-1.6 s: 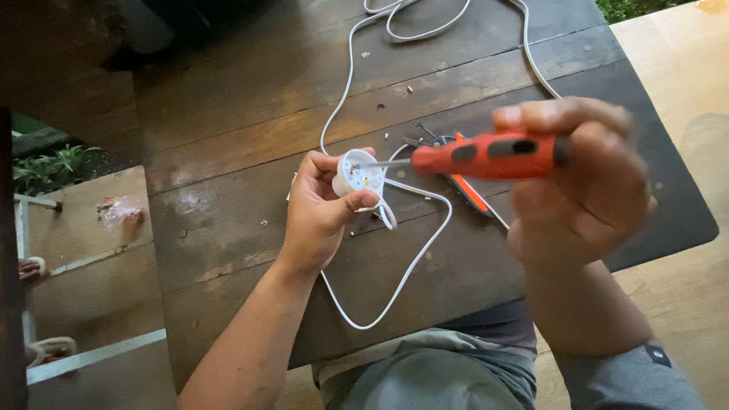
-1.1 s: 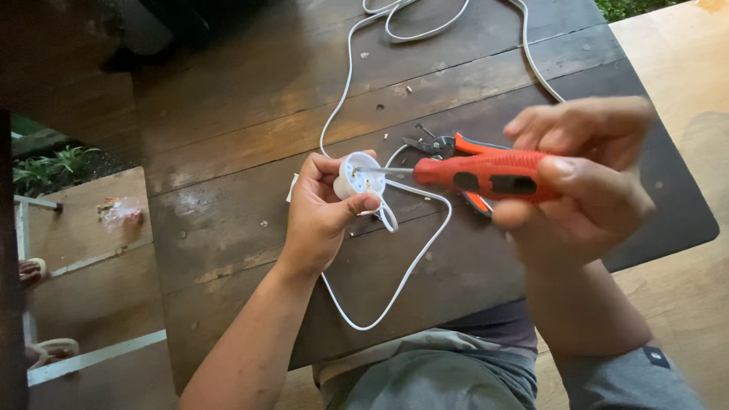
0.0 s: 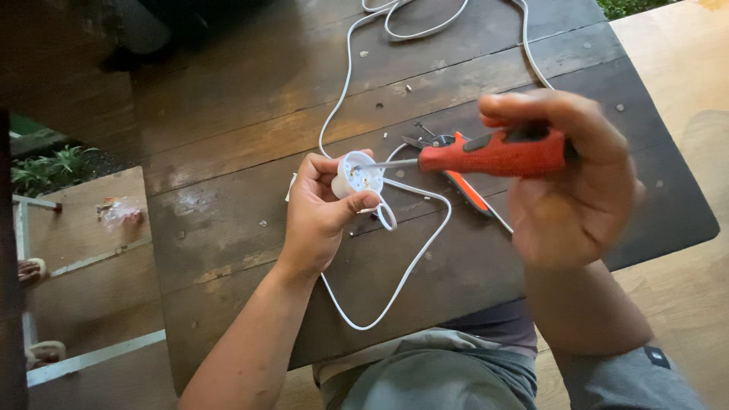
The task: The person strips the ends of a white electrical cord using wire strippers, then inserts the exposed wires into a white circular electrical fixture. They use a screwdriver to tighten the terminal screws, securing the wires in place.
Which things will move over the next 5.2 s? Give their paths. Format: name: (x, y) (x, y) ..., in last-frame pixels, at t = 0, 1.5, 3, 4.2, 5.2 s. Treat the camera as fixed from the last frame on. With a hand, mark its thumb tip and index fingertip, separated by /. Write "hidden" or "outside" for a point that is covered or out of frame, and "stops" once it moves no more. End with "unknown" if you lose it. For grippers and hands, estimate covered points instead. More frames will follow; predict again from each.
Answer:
red and black screwdriver: (481, 155) (417, 197) (416, 205) (416, 218) (420, 199)
white round electrical fixture: (360, 177) (356, 189) (347, 179) (339, 172) (359, 183)
left hand: (370, 194)/(347, 166) (365, 227)/(355, 164) (364, 186)/(347, 168) (364, 193)/(352, 184) (365, 221)/(337, 157)
right hand: (527, 163)/(568, 91) (385, 191)/(384, 175) (374, 197)/(375, 179) (373, 205)/(368, 187) (381, 191)/(377, 171)

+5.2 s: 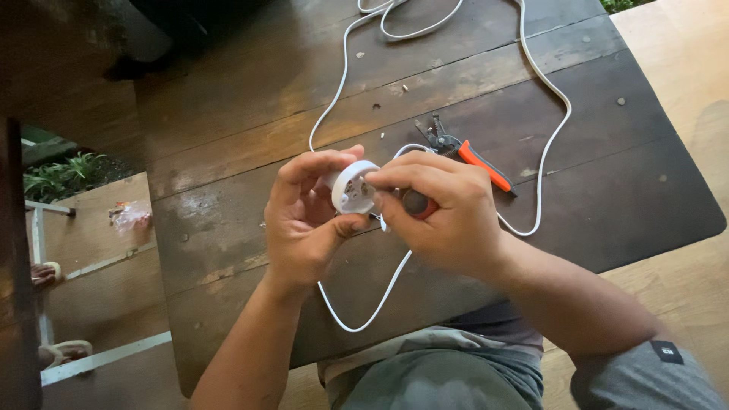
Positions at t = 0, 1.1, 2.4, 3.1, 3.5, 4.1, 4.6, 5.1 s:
red and black screwdriver: (417, 204) (413, 205) (407, 199) (404, 198) (405, 206) (404, 198) (400, 198) (408, 205)
white round electrical fixture: (355, 188) (359, 189) (364, 206) (363, 208) (366, 210) (369, 211) (365, 211) (363, 201)
left hand: (362, 226)/(333, 163) (370, 226)/(336, 165) (380, 228)/(371, 176) (379, 215)/(360, 179) (373, 204)/(362, 182) (381, 210)/(370, 184) (382, 214)/(369, 179) (369, 215)/(371, 170)
right hand: (378, 196)/(373, 176) (377, 195)/(373, 178) (376, 194)/(388, 179) (375, 197)/(384, 179) (380, 208)/(381, 186) (381, 201)/(387, 172) (375, 199)/(382, 177) (380, 212)/(372, 189)

